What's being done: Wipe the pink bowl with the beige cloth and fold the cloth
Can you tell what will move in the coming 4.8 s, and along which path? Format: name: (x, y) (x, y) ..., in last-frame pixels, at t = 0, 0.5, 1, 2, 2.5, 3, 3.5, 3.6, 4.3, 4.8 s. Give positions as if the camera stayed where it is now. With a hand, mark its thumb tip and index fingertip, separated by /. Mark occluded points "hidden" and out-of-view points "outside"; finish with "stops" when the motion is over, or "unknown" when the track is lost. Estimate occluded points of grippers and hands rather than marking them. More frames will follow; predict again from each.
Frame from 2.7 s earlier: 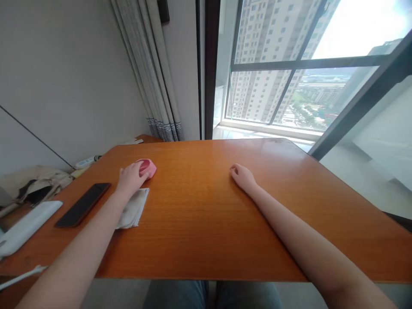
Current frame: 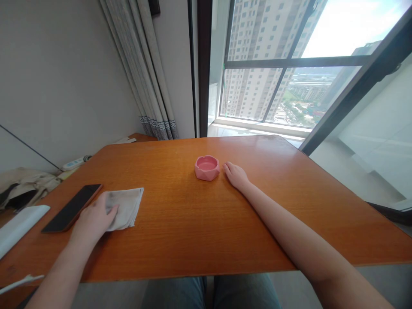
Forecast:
pink bowl: (207, 168) (207, 168) (207, 167) (206, 164) (197, 167) (199, 163) stops
beige cloth: (121, 209) (157, 189) (214, 167) (209, 173) (205, 177) (210, 173) (208, 176) stops
left hand: (116, 204)/(107, 194) (158, 181)/(156, 162) (206, 157)/(200, 143) (199, 170)/(198, 165) (193, 167)/(191, 162) (200, 169)/(188, 159) (197, 171)/(190, 157) (200, 172)/(188, 157) (201, 171)/(193, 162) (202, 172)/(189, 158)
right hand: (224, 166)/(224, 171) (226, 159)/(223, 165) (224, 158)/(209, 168) (209, 177)/(208, 174) (204, 179)/(204, 183) (207, 177)/(206, 180) stops

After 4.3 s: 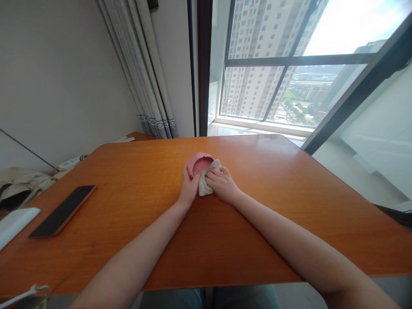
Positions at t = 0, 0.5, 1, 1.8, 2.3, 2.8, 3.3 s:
left hand: (201, 171)/(193, 162) (202, 173)/(188, 157) (196, 171)/(187, 156) (193, 172)/(193, 159) (195, 167)/(189, 157) stops

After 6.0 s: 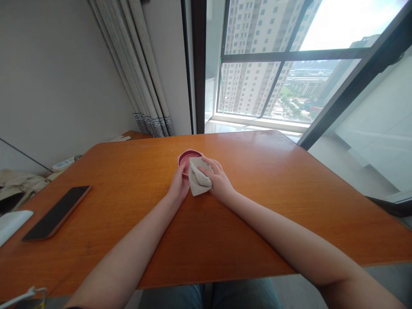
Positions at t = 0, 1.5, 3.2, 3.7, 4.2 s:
beige cloth: (200, 176) (206, 174) (202, 180) stops
right hand: (203, 179)/(196, 170) (207, 178)/(201, 165) (201, 183)/(194, 177) (205, 181)/(199, 182) (201, 184)/(194, 183)

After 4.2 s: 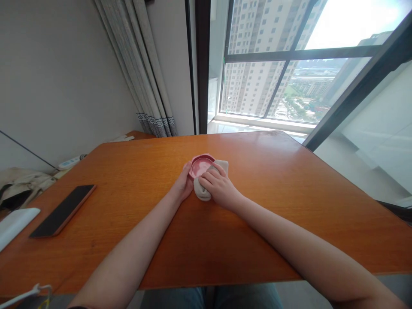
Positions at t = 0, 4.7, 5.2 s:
beige cloth: (207, 183) hidden (214, 177)

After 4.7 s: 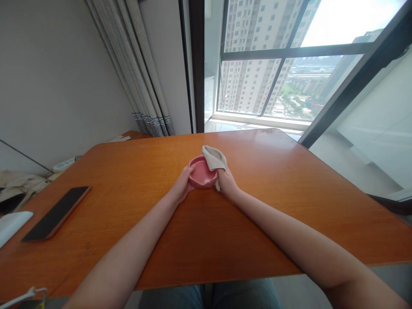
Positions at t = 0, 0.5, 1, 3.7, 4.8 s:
pink bowl: (202, 173) (193, 164) (190, 163) (237, 153) (251, 156)
left hand: (195, 165)/(199, 162) (190, 164)/(190, 158) (180, 159)/(185, 156) (200, 174)/(201, 171) (193, 174)/(197, 173)

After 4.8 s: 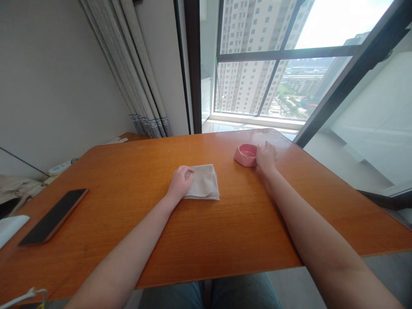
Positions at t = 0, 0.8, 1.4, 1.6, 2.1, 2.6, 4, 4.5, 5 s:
beige cloth: (202, 182) (210, 180) (197, 180) (197, 176) (196, 176) (194, 177) (201, 179) (196, 179) (198, 176)
left hand: (191, 175)/(195, 173) (201, 174)/(203, 173) (173, 167)/(173, 166) (175, 168)/(174, 159) (173, 169)/(172, 162) (171, 168)/(171, 163) (197, 180)/(198, 169) (172, 170)/(164, 172) (174, 178)/(170, 166)
right hand: (260, 144)/(263, 137) (218, 158)/(218, 162) (215, 175)/(214, 173) (218, 173)/(211, 170) (217, 170)/(211, 166) (215, 173)/(212, 166) (207, 176)/(210, 165) unknown

